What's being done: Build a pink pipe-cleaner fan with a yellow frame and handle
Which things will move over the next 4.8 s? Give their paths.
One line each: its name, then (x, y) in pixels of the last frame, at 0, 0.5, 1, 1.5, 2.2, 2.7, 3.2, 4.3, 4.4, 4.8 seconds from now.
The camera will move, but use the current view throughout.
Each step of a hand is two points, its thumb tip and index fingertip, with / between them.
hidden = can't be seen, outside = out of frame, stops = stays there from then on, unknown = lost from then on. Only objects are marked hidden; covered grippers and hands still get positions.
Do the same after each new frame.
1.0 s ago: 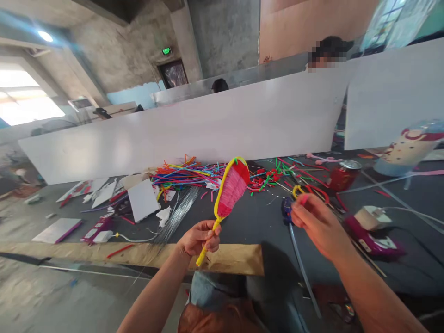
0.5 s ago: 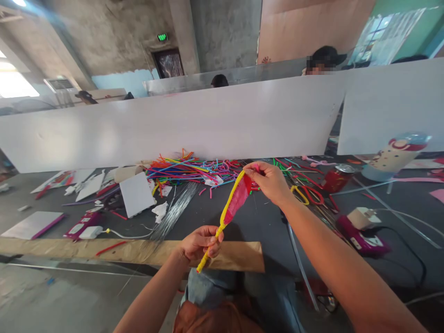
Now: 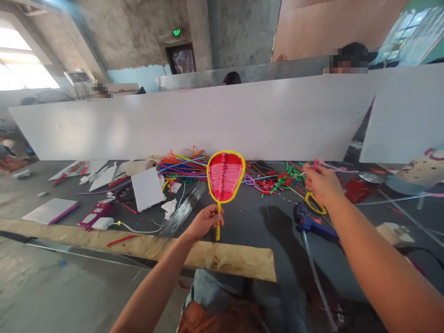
pink pipe-cleaner fan with yellow frame and handle: (225, 180) (235, 184) (254, 193) (249, 207) (247, 213) (244, 218) (243, 220) (246, 230) stops
short pink pipe-cleaner piece: (269, 173) (270, 172) (278, 177) (274, 190) (272, 192) (271, 190) (267, 193) (248, 275) (248, 277) (256, 297)
left hand: (226, 215)/(223, 215) (231, 220)/(230, 219) (239, 221)/(239, 218) (238, 206)/(236, 209) (231, 196)/(228, 203) (230, 194)/(224, 202) (229, 196)/(223, 205) (234, 230)/(233, 206) (234, 229)/(233, 207) (226, 219)/(224, 199)

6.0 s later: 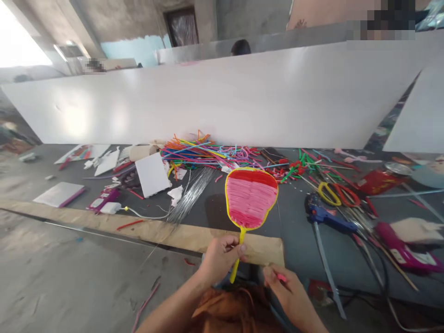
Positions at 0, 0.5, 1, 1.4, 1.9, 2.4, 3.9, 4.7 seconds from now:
pink pipe-cleaner fan with yellow frame and handle: (250, 201) (250, 200) (235, 184) (242, 197) (242, 200) (242, 200) (243, 203) (244, 207)
short pink pipe-cleaner piece: (282, 277) (304, 212) (304, 227) (304, 240) (308, 246) (256, 223) hidden hidden
left hand: (246, 245)/(244, 255) (245, 244)/(241, 254) (232, 222)/(230, 231) (237, 227)/(233, 230) (221, 223)/(222, 223) (226, 219)/(230, 203) (230, 192)/(235, 184) (240, 186)/(245, 181)
right hand: (261, 267)/(267, 286) (286, 205)/(291, 193) unknown

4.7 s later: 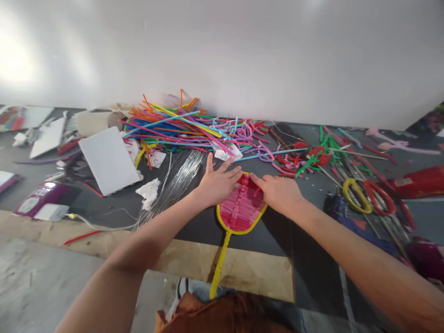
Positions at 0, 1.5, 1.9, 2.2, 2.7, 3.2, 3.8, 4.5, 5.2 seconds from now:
pink pipe-cleaner fan with yellow frame and handle: (241, 205) (258, 196) (260, 189) (257, 198) stops
short pink pipe-cleaner piece: hidden (272, 308) (280, 307) (287, 300) (281, 263) (283, 210) (292, 217) (294, 215) (296, 215)
left hand: (239, 183)/(246, 174) (241, 273)/(242, 279) (253, 262)/(254, 266) (257, 271)/(261, 264) (274, 268)/(276, 269) (290, 205)/(276, 209) (283, 205)/(275, 209) (288, 212)/(283, 220) (286, 212)/(281, 213)
right hand: (263, 186)/(251, 174) (271, 329)/(254, 314) (281, 330)/(261, 311) (294, 321)/(274, 303) (314, 284)/(300, 274) (286, 216)/(285, 215) (287, 220)/(287, 216) (294, 217)/(289, 220) (292, 215)/(288, 219)

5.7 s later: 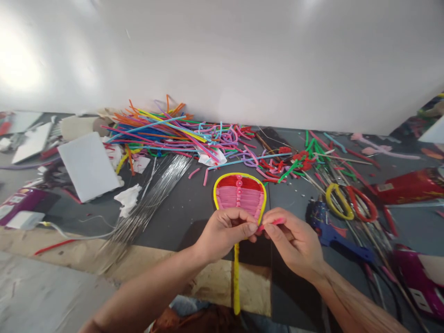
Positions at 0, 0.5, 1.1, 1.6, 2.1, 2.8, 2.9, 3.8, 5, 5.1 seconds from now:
short pink pipe-cleaner piece: (271, 224) (263, 222) (261, 222) (265, 220) (297, 197) (280, 209) (271, 214) (260, 218) stops
left hand: (263, 228)/(257, 230) (268, 234)/(258, 234) (260, 236)/(254, 245) (260, 220)/(250, 226) (229, 192)/(230, 189) (270, 227)/(265, 221) (269, 226)/(265, 223) (260, 229)/(256, 233) (260, 225)/(258, 228) (260, 224)/(256, 231)
right hand: (267, 224)/(264, 229) (262, 225)/(258, 229) (257, 226)/(260, 237) (259, 223)/(255, 227) (292, 200)/(288, 206) (280, 210)/(276, 215) (269, 215)/(265, 219) (261, 220)/(260, 223) stops

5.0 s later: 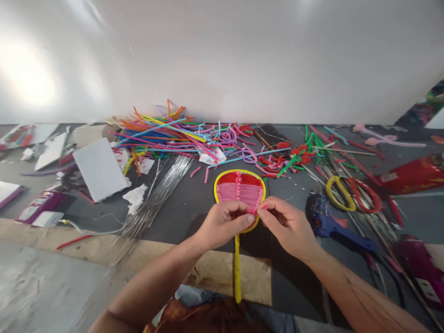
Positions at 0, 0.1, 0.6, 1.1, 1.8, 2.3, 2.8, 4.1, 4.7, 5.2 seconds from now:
short pink pipe-cleaner piece: (258, 210) (258, 210) (254, 215) (255, 214) (255, 213) (252, 218) (253, 214) (255, 214) (251, 215) (252, 216)
left hand: (256, 216)/(255, 219) (255, 214)/(253, 223) (250, 223)/(248, 231) (253, 216)/(249, 228) (256, 213)/(256, 216) (251, 220)/(249, 229) (258, 222)/(256, 219) (255, 218)/(254, 220) (256, 218)/(250, 224) (257, 218)/(253, 226)
right hand: (259, 211)/(257, 215) (258, 212)/(256, 217) (257, 218)/(257, 224) (257, 213)/(255, 219) (260, 211)/(258, 216) (257, 217)/(255, 224) (259, 211)/(258, 218) (259, 215)/(255, 219) stops

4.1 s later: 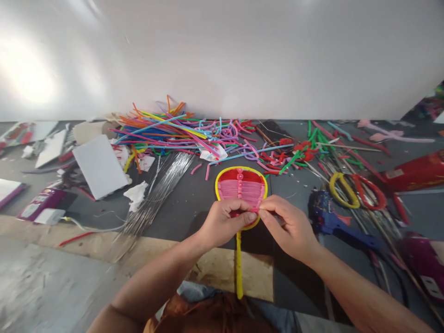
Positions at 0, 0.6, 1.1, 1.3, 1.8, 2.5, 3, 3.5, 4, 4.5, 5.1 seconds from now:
short pink pipe-cleaner piece: (257, 211) (253, 212) (254, 214) (253, 216) (255, 213) (257, 210) (245, 202) (232, 192) (241, 194) (243, 202) (248, 207)
blue hot glue gun: (330, 221) (330, 221) (330, 221) (330, 221) (330, 221) (330, 221) (330, 221) (328, 219) (326, 215) (366, 241) (309, 250)
left hand: (257, 216)/(256, 218) (259, 216)/(252, 221) (260, 216)/(255, 223) (261, 221)/(253, 228) (258, 216)/(252, 224) (257, 217)/(260, 215) (250, 202)/(247, 207) (235, 188)/(232, 194) (243, 196)/(240, 200) (248, 200)/(245, 203) (251, 203)/(246, 204)
right hand: (261, 212)/(257, 216) (259, 212)/(254, 215) (258, 213)/(256, 217) (256, 216)/(256, 222) (260, 211)/(258, 218) (262, 204)/(262, 217) (283, 200)/(275, 194) (342, 235)/(331, 218) (350, 235)/(328, 205) (340, 250)/(331, 242) (295, 259)/(289, 244)

